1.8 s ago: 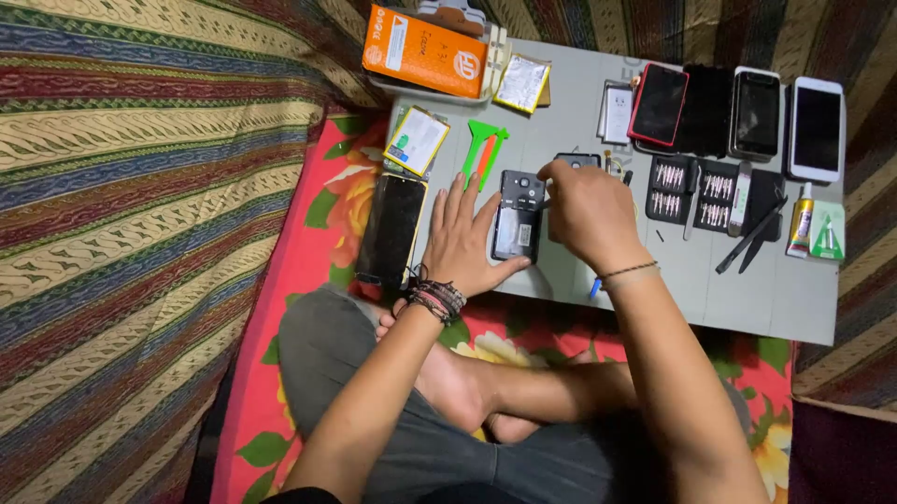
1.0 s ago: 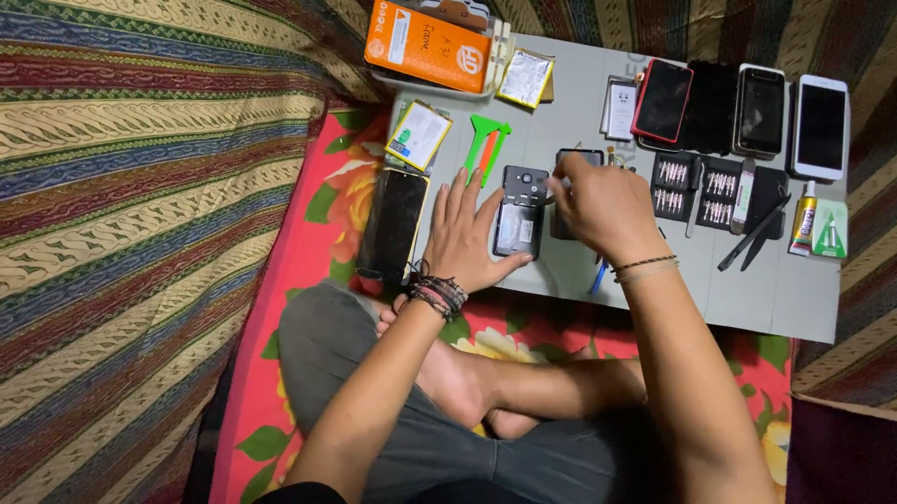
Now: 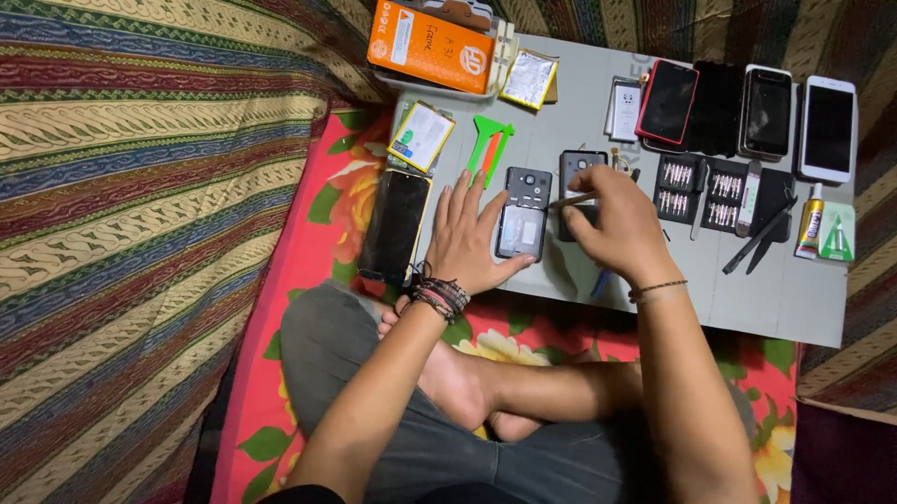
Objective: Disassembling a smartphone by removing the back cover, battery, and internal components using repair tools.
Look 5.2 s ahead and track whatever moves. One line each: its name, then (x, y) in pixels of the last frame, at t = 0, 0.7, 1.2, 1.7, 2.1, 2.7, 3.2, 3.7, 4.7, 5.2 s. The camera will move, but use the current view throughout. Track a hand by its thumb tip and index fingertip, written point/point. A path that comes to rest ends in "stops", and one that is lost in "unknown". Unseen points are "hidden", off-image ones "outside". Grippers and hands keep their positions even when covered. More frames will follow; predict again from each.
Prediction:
thin copper-colored precision screwdriver: (573, 200) (583, 208) (583, 207) (583, 208) (579, 206) (564, 203) (583, 205) (583, 210) (584, 210) (596, 197)
right hand: (568, 214)/(574, 188) (586, 206)/(587, 194) (591, 204)/(592, 195) (590, 204)/(589, 195) (578, 205)/(576, 193) (573, 208)/(560, 187) (590, 208)/(588, 199) (587, 212)/(584, 202) (589, 212)/(587, 202) (602, 205)/(590, 197)

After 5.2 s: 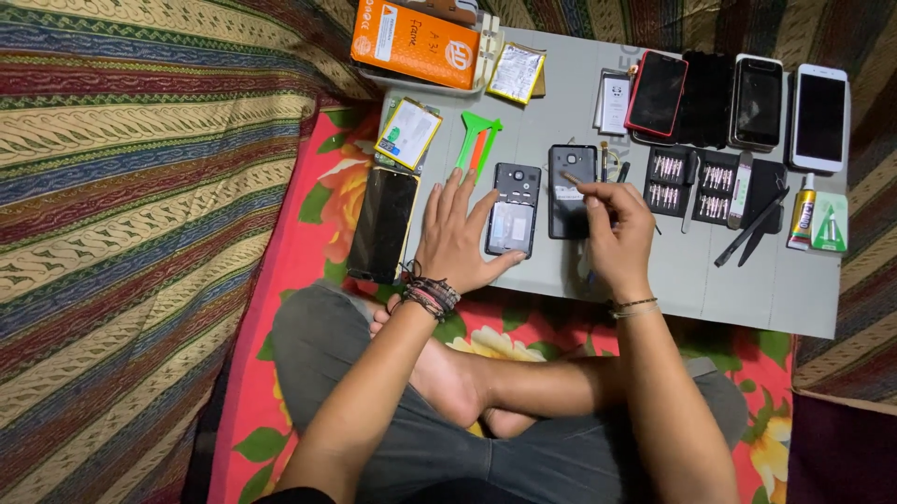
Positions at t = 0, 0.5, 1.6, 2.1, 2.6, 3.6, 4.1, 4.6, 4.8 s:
thin copper-colored precision screwdriver: (586, 190) (648, 190) (638, 190) (637, 190) (636, 192) (565, 214) stops
left hand: (526, 255)/(495, 192) (533, 189)/(534, 184) (525, 180)/(523, 175) (529, 192)/(527, 179) (529, 188)/(526, 175) (531, 216)/(528, 188) (529, 218)/(527, 190) (530, 214)/(527, 188) (528, 207)/(526, 200)
right hand: (592, 199)/(580, 191) (650, 205)/(643, 197) (641, 203)/(634, 199) (640, 204)/(632, 200) (639, 205)/(631, 200) (580, 222)/(570, 217) stops

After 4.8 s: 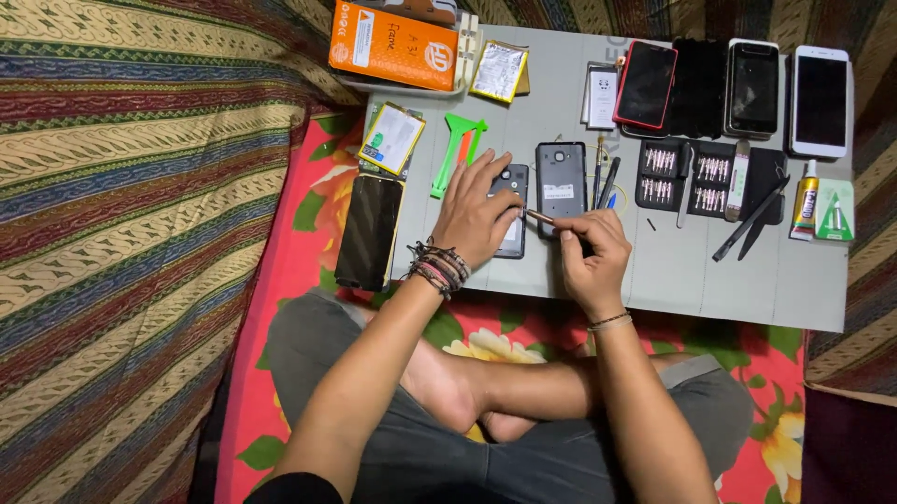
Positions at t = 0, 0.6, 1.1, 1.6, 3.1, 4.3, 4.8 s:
thin copper-colored precision screwdriver: (551, 221) (614, 200) (605, 200) (507, 201) (497, 194) stops
left hand: (518, 209)/(517, 202) (565, 206)/(556, 202) (477, 216)/(475, 198) (484, 226)/(473, 202) stops
right hand: (568, 226)/(556, 223) (629, 213)/(624, 203) (615, 212)/(615, 202) (514, 207)/(506, 201) (507, 188)/(498, 178) (517, 190)/(512, 177) (526, 193)/(520, 182)

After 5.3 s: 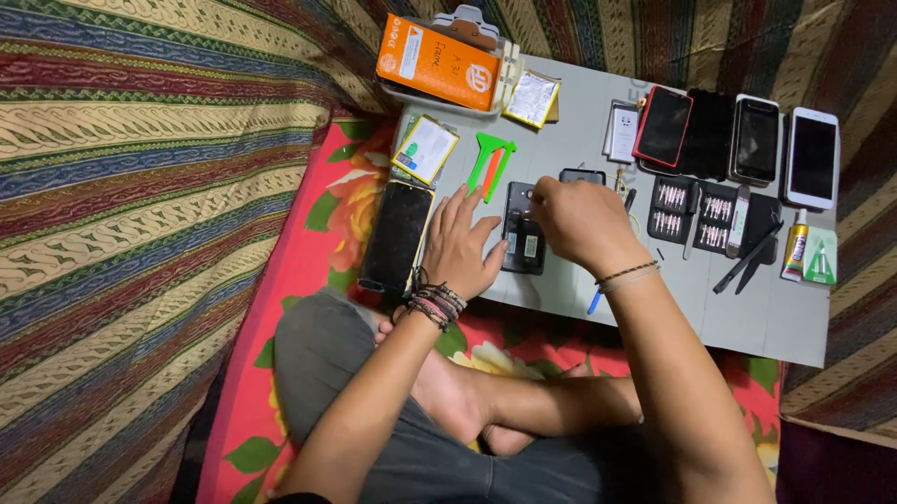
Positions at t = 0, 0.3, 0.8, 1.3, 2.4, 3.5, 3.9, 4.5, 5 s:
thin copper-colored precision screwdriver: (527, 209) (526, 208) (526, 209) (545, 213) (601, 248) (540, 216) (532, 215) (512, 202) (515, 201)
left hand: (506, 241)/(496, 221) (505, 242)/(496, 221) (507, 242)/(498, 221) (509, 242)/(500, 222) (556, 233)/(543, 233) (520, 268)/(498, 214) (517, 271)/(500, 212) (507, 275)/(496, 225) (506, 274)/(492, 230)
right hand: (549, 211)/(545, 200) (548, 213)/(542, 200) (540, 204)/(535, 198) (555, 220)/(554, 210) (609, 246)/(610, 240) (536, 223)/(539, 212) (538, 219)/(538, 213) (523, 191)/(516, 181) (525, 203)/(509, 186)

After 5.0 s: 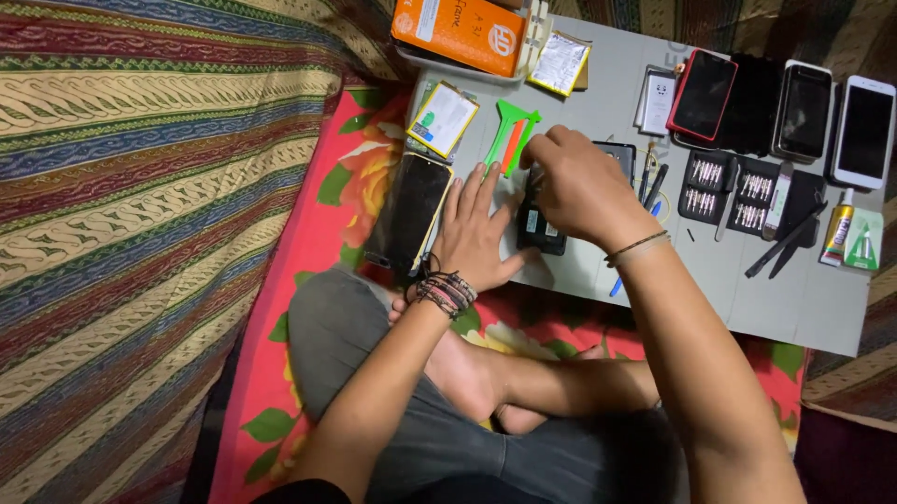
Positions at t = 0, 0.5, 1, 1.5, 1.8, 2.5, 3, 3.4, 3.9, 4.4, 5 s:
thin copper-colored precision screwdriver: (535, 176) (537, 178) (542, 173) (549, 174) (555, 178) (586, 205) (643, 221) (677, 229) (652, 218) (596, 180) (583, 173)
left hand: (522, 253)/(509, 207) (532, 249)/(516, 197) (536, 250)/(512, 200) (535, 251)/(518, 194) (540, 249)/(517, 192) (532, 231)/(518, 185) (593, 212)/(571, 212) (614, 211)/(608, 190) (554, 230)/(533, 169) (555, 241)/(521, 174) (555, 242)/(521, 180)
right hand: (546, 178)/(530, 159) (556, 173)/(548, 161) (553, 174)/(538, 149) (551, 185)/(542, 150) (561, 185)/(562, 168) (592, 207)/(591, 197) (654, 227)/(655, 218) (686, 232)/(687, 229) (660, 224)/(656, 213) (608, 182)/(602, 177) (606, 169)/(598, 156)

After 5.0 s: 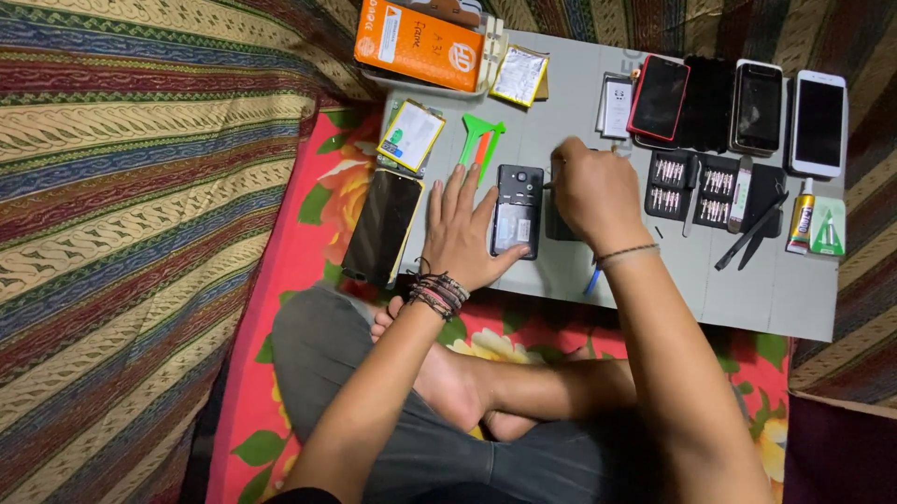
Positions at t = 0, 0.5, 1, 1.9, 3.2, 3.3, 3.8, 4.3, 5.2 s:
thin copper-colored precision screwdriver: (552, 179) (547, 173) (550, 169) hidden (552, 179) (562, 174) (579, 179) (632, 205) (632, 206)
left hand: (530, 247)/(494, 189) (528, 248)/(494, 190) (528, 246)/(494, 190) (527, 245)/(494, 189) (527, 242)/(496, 190) (527, 241)/(496, 190) (524, 238)/(495, 190) (524, 228)/(509, 191) (550, 172)/(548, 157)
right hand: (574, 173)/(565, 162) (559, 163)/(548, 153) (563, 168)/(565, 156) (554, 176)/(555, 166) (572, 171)/(564, 149) (576, 177)/(561, 157) (605, 187)/(590, 179) (655, 217)/(650, 211) (648, 219)/(640, 211)

